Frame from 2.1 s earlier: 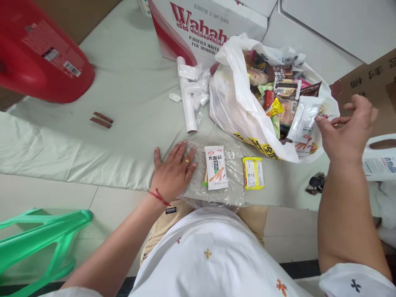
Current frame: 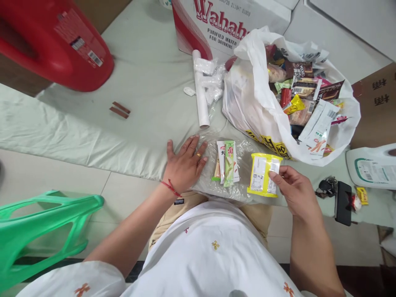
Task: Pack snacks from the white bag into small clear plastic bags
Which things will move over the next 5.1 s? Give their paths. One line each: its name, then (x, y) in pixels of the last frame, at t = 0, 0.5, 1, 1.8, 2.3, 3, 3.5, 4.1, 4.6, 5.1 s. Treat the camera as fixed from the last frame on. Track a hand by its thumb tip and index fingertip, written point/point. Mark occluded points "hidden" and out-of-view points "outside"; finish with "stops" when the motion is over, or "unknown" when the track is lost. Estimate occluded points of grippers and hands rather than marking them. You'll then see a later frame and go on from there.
green and red wafer packet: (230, 163) (230, 163) (231, 159) (273, 174) (249, 161) (242, 158) (240, 162) (228, 165) (226, 160) (230, 165)
yellow-edged snack packet: (264, 175) (249, 158) (252, 162) (265, 166) (235, 162) (225, 163) (223, 163) stops
clear plastic wrap sheet: (226, 169) (226, 169) (226, 169) (226, 169) (226, 169) (226, 169) (226, 169) (226, 169) (226, 169) (217, 168)
white spicy strip snack packet: (222, 159) (222, 159) (223, 152) (232, 161) (232, 161) hidden hidden hidden hidden hidden
right hand: (267, 171)/(268, 171) (254, 154)/(252, 157) (229, 171)/(232, 161) (261, 178)/(270, 169) (236, 163)/(240, 160) (226, 164)/(229, 164) (230, 159)/(233, 162) (226, 157)/(234, 150) (227, 160)/(230, 164) (220, 126)/(211, 118)

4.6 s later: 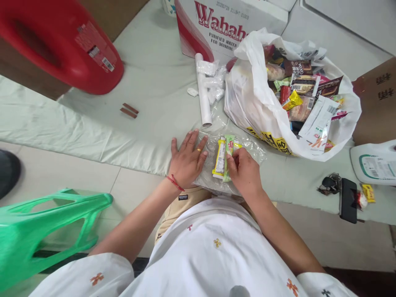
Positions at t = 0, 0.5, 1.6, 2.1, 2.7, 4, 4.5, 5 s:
green and red wafer packet: (228, 156) (232, 160) (232, 160) (232, 160) (235, 151) (232, 152) hidden hidden
yellow-edged snack packet: (222, 158) (222, 158) (222, 158) (222, 158) (226, 150) (220, 151) (227, 144) (224, 144)
clear plastic wrap sheet: (228, 162) (220, 163) (235, 166) (240, 167) (247, 167) (243, 162) (247, 161) (239, 161)
left hand: (206, 152)/(207, 137) (189, 166)/(169, 152) (225, 198)/(228, 200) (233, 204)/(233, 201) (238, 177)/(239, 177) (235, 173)/(237, 173) (233, 172)/(248, 158) (233, 170)/(241, 159)
right hand: (229, 156)/(232, 160) (222, 123)/(213, 116) (238, 133)/(234, 133) (240, 139)/(237, 139) (243, 136)/(238, 137) (247, 135)/(245, 141) (257, 174)/(256, 184) (256, 167)/(258, 172)

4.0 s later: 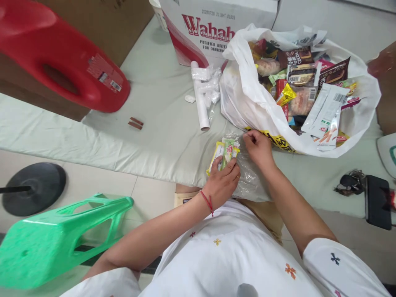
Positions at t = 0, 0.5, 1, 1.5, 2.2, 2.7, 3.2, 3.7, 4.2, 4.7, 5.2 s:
yellow-edged snack packet: (220, 153) (222, 147) (220, 146) (219, 145) (221, 155) (222, 161) (222, 156) (218, 159) hidden hidden hidden
clear plastic wrap sheet: (240, 163) (241, 163) (233, 163) (226, 147) (220, 162) (228, 162) (227, 164) (224, 168) (222, 165) (219, 165) (219, 165)
left hand: (235, 174)/(238, 175) (227, 175)/(240, 160) (231, 172)/(239, 161) (222, 171)/(227, 168) (225, 134)/(223, 137) (222, 133)/(220, 139) (219, 131)/(218, 136) (215, 205)/(210, 192) (213, 198)/(206, 202) (203, 201)/(201, 199) (226, 202)/(217, 203)
right hand: (244, 135)/(244, 141) (258, 175)/(259, 185) (254, 168)/(256, 173) (224, 149)/(228, 159) (216, 164)/(216, 159) (240, 190)/(243, 182) (223, 218)/(219, 216) (238, 172)/(225, 166) (214, 173)/(208, 167) (208, 171)/(203, 166) (206, 171)/(204, 165)

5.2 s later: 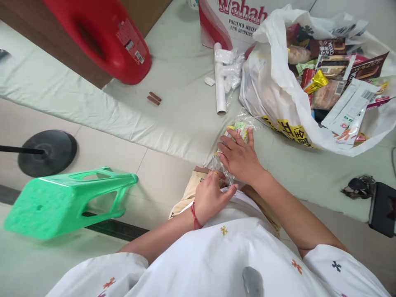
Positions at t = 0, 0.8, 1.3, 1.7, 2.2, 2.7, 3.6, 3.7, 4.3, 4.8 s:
clear plastic wrap sheet: (233, 148) (232, 149) (236, 143) (232, 148) (229, 151) (235, 146) (238, 142) (239, 142) (243, 143) (244, 145)
left hand: (234, 185)/(226, 184) (221, 175)/(214, 179) (227, 168)/(219, 175) (222, 173)/(210, 179) (219, 165)/(206, 171) (221, 162)/(229, 160) (227, 153)/(234, 145) (224, 152)/(233, 146) (232, 149)/(246, 144) (238, 152)/(244, 145)
right hand: (219, 153)/(217, 148) (220, 153)/(217, 148) (218, 152)/(216, 148) (221, 152)/(215, 147) (222, 154)/(218, 148) (228, 154)/(222, 132) (263, 138)/(263, 127) (259, 137)/(264, 122) (281, 130)/(274, 131) (259, 147)/(258, 149)

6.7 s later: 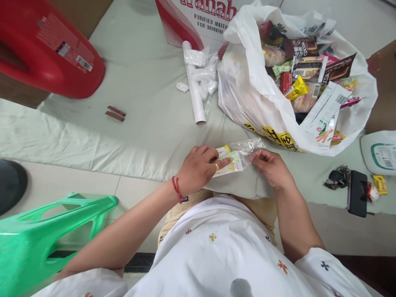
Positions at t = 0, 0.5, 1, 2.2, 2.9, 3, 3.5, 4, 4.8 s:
clear plastic wrap sheet: (234, 159) (234, 158) (232, 160) (226, 161) (227, 157) (224, 161) (212, 162) (217, 159) (275, 193)
left hand: (218, 163)/(231, 159) (217, 164)/(229, 162) (216, 165)/(228, 163) (222, 165)/(229, 163) (219, 155)/(230, 152) (222, 153)/(224, 148) (178, 163)/(184, 144) (216, 168)/(215, 149) (231, 180)/(233, 169)
right hand: (248, 157)/(252, 160) (246, 164)/(250, 166) (260, 163)/(262, 166) (237, 154)/(233, 152) (209, 183)/(209, 156) (226, 179)/(222, 156) (226, 173)/(216, 157) (229, 173)/(217, 149) (287, 214)/(284, 200)

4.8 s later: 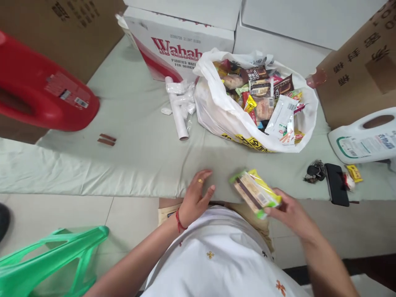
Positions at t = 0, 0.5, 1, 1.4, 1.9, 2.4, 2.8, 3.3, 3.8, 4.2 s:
small folded plastic bag: hidden hidden hidden hidden hidden hidden hidden (217, 174) (221, 181) (224, 185)
left hand: (212, 185)/(214, 175) (216, 190)/(221, 187) (216, 191)/(221, 187) (212, 188)/(216, 190) (211, 192)/(220, 187) (172, 131)/(174, 130) (185, 118)/(182, 114) (217, 172)/(215, 170) (221, 178)/(215, 179) (224, 181)/(218, 182)

